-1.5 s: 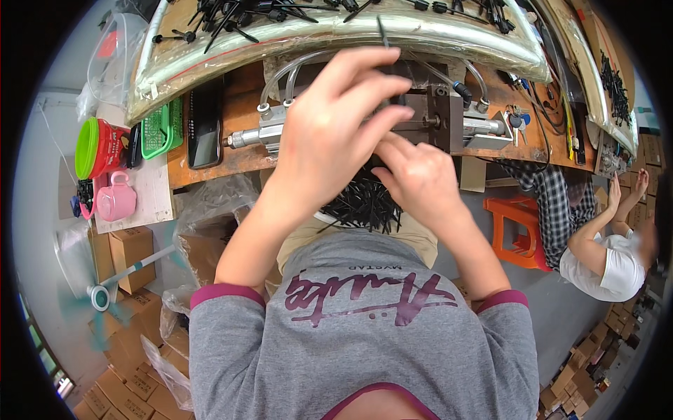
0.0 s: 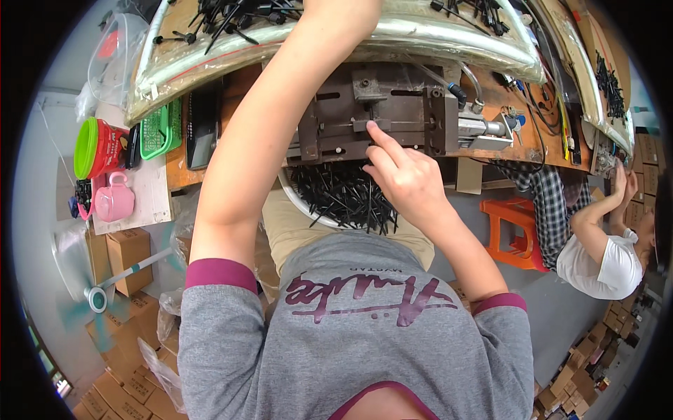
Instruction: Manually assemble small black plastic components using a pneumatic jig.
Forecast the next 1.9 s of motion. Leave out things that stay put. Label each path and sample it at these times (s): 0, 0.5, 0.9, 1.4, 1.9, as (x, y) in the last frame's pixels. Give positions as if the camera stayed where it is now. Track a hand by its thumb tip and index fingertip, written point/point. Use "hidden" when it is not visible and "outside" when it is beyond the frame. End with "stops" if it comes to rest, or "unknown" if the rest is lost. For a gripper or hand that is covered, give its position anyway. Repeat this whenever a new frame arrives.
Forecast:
black plastic cable tie: hidden (382, 70) (373, 113) hidden hidden
black plastic cable tie: (453, 14) (453, 14) (429, 18) (400, 118) (372, 113)
left hand: outside (379, 151)/(384, 124) (373, 172)/(373, 158) (380, 87)/(372, 74) (384, 17)/(372, 2)
right hand: (373, 170)/(378, 158) (413, 69)/(429, 54) (402, 23)/(427, 19) (400, 163)/(402, 147) (377, 172)/(378, 157)

